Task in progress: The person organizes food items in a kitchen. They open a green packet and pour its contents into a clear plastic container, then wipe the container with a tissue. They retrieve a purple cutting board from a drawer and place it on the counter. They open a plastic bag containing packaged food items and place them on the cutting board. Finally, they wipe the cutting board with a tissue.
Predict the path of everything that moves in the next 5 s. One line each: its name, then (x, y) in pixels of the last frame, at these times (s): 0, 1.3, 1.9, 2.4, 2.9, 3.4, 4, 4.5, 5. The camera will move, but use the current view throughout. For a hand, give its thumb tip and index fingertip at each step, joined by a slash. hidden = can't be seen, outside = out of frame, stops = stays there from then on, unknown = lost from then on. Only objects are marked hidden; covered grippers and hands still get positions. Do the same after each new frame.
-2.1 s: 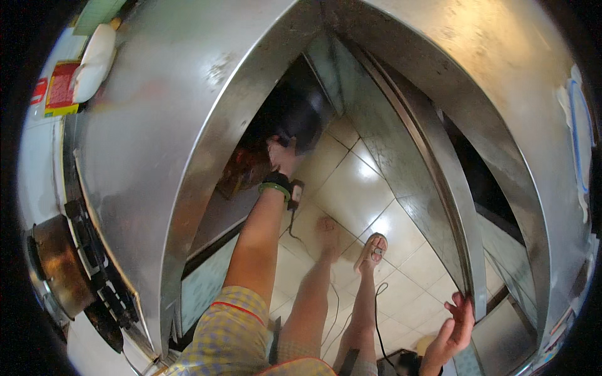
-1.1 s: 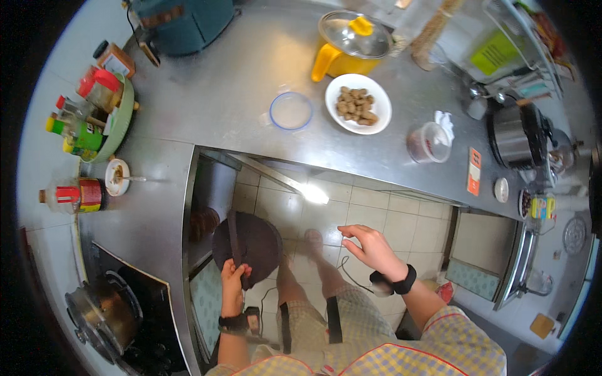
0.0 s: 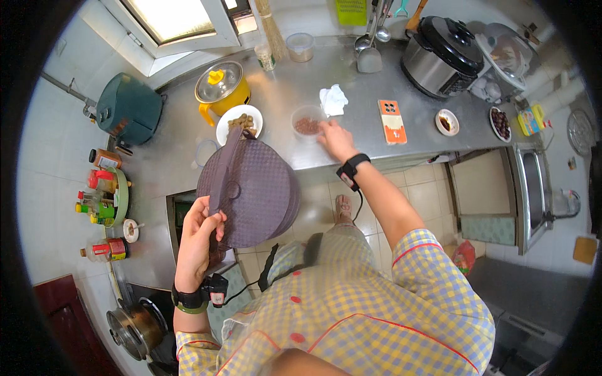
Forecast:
purple basket with handle: (252, 193) (291, 110) (295, 116) (291, 112) stops
round purple lid: (245, 194) (290, 105) (291, 109) (256, 112) (179, 177) (182, 172) (181, 166) stops
knotted bag of reddish dried food: hidden hidden hidden (313, 131) (313, 131) (313, 131) (314, 123) (320, 114) (331, 103)
clear round container of peppercorns: (309, 123) (349, 111) (347, 105) stops
left hand: (217, 215)/(219, 203) (291, 112)/(288, 107) (295, 111)/(288, 104) (262, 113)/(254, 103) (177, 178)/(168, 178) (180, 173)/(173, 171) (220, 140)/(213, 130) (273, 120)/(268, 108) (277, 126)/(270, 112)
right hand: (322, 138)/(323, 126) (364, 130)/(362, 119) (332, 119)/(336, 110) (327, 116)/(330, 103) (333, 123)/(332, 110) (319, 121)/(311, 117) (317, 129)/(311, 116) (335, 106)/(329, 105) (352, 89)/(343, 89)

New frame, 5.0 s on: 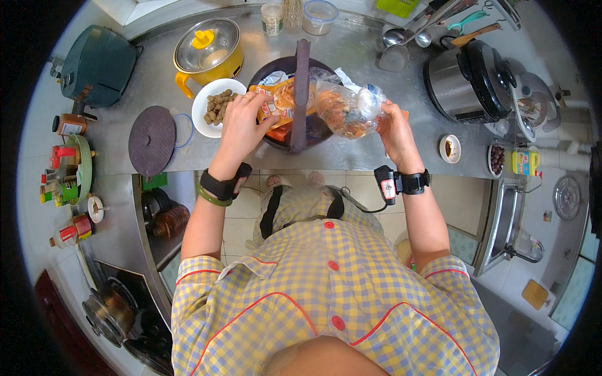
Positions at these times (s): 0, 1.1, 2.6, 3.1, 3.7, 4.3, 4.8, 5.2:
purple basket with handle: (295, 103) (295, 103) (295, 103) (295, 103) (295, 103) (294, 96) (289, 67) (283, 56)
orange seasoning packet: (280, 102) (267, 93) (165, 128) stops
knotted bag of reddish dried food: (350, 110) (391, 99) (398, 92) (419, 96) (406, 83) stops
clear plastic bag with blue print: (322, 79) (322, 79) (322, 79) (320, 93) (319, 65) (174, 100) (186, 106) (273, 120)
left hand: (275, 120)/(270, 100) (259, 104)/(263, 94) (210, 119)/(205, 104) (322, 126)/(320, 115) (320, 110)/(317, 93) (184, 149)/(177, 132) (201, 154)/(194, 141) (259, 155)/(255, 150)
right hand: (382, 103)/(368, 95) (412, 104)/(392, 95) (419, 107)/(410, 102) (428, 102)/(424, 100) (358, 139)/(353, 116) (322, 140)/(330, 115) (315, 89)/(326, 78) (311, 92)/(320, 72)

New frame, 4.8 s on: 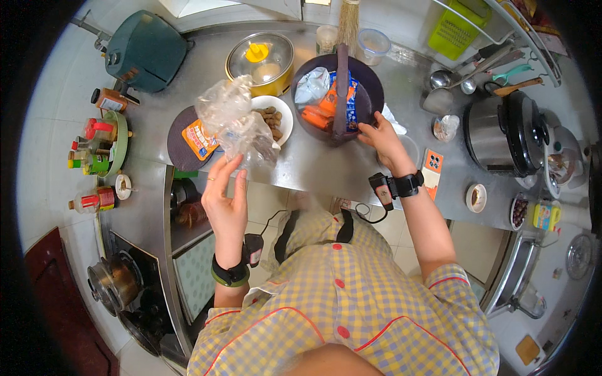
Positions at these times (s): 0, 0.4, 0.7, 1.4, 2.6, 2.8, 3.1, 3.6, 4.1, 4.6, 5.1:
purple basket with handle: (338, 97) (332, 85) stops
clear plastic bag with blue print: (235, 122) (316, 149) (363, 167) (382, 150) (390, 144) (393, 145) (393, 135) (380, 136) (362, 138) (362, 157) (376, 153)
left hand: (244, 171)/(239, 158) (297, 181)/(294, 175) (338, 164)/(337, 155) (354, 158)/(350, 161) (367, 153)/(354, 133) (377, 148)/(362, 129) (384, 141)/(371, 139) (358, 141)/(348, 145) (341, 151)/(338, 151) (344, 145)/(338, 141) (358, 187)/(359, 178)
right hand: (359, 124)/(371, 112) (355, 126)/(366, 107) (365, 168)/(363, 161) (386, 156)/(380, 152) (412, 138)/(393, 131) (412, 140)/(393, 133) (396, 147)/(383, 142) (377, 168)/(377, 151) (349, 172)/(347, 168) (376, 184)/(374, 181) (379, 188)/(378, 180)

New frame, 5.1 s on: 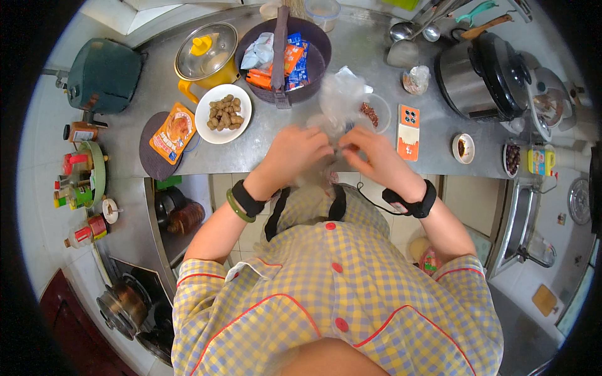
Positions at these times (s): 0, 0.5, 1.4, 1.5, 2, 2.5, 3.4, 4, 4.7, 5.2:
clear plastic bag with blue print: (337, 115) (344, 170) (340, 117) (339, 115) (345, 90) (349, 93) (371, 91) (341, 93) (308, 109) (319, 103)
left hand: (327, 155)/(326, 146) (308, 225)/(320, 224) (312, 171)/(309, 154) (303, 146)/(287, 118) (298, 89)/(325, 93) (345, 103)/(343, 105) (375, 134)/(373, 110) (322, 105)/(320, 97) (289, 123)/(300, 122) (294, 121)/(301, 112)
right hand: (348, 152)/(345, 144) (352, 227)/(351, 221) (358, 168)/(354, 162) (355, 150)/(351, 143) (381, 119)/(364, 107) (364, 92)/(346, 92) (379, 94)/(367, 87) (373, 97)/(361, 95) (377, 97)/(364, 97) (361, 116)/(364, 108)

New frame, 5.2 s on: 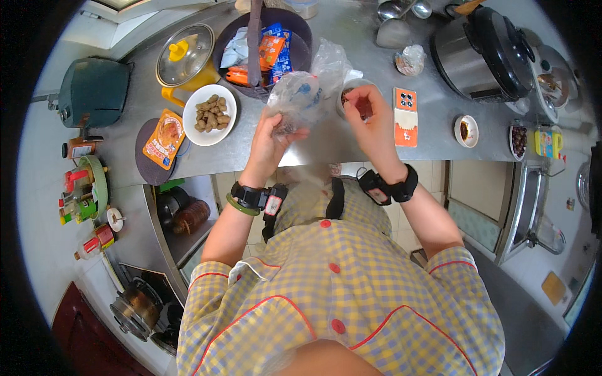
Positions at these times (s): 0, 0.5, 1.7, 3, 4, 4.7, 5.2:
clear plastic bag with blue print: (303, 94) (316, 97) (315, 124) (345, 83) (372, 77) (363, 75) (349, 63)
left hand: (278, 116)/(286, 105) (302, 127)/(300, 112) (305, 89)/(306, 91) (286, 85)/(302, 75) (356, 72)/(355, 71) (353, 57)/(347, 58) (302, 46)/(305, 48)
right hand: (347, 105)/(350, 95) (334, 90)/(331, 66) (325, 138)/(312, 126) (313, 86)/(307, 73) (367, 72)/(351, 68) (357, 78)/(351, 68) (370, 79)/(358, 79)

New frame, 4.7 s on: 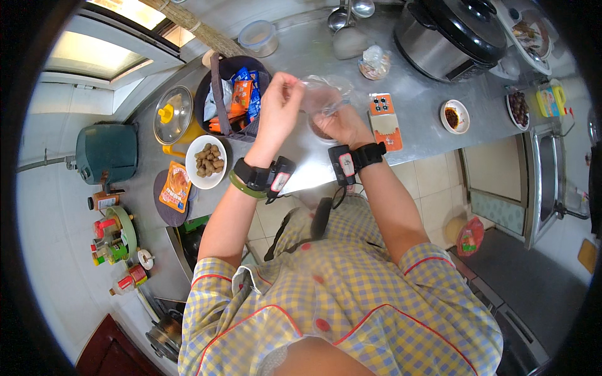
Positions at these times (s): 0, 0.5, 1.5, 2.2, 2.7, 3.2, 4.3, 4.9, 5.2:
clear plastic bag with blue print: (323, 96) (306, 90) (278, 68) (272, 75) (274, 109) (264, 172) (271, 179) (283, 181) (344, 195)
clear round container of peppercorns: (324, 128) (324, 128) (324, 128) (324, 128) (324, 128) (324, 128) (327, 120) (332, 120) (332, 120)
left hand: (302, 85)/(298, 86) (260, 87)/(264, 88) (239, 100)/(245, 93) (242, 112)/(251, 104) (257, 146)/(248, 133) (253, 184)/(247, 172) (255, 189)/(251, 175) (281, 178)/(280, 168) (334, 197)/(336, 186)
right hand: (321, 99)/(315, 91) (331, 98)/(318, 101) (336, 101)/(328, 99) (313, 89)/(310, 92) (287, 135)/(289, 123) (317, 168)/(316, 159) (334, 117)/(331, 117) (292, 189)/(282, 165) (352, 201)/(349, 184)

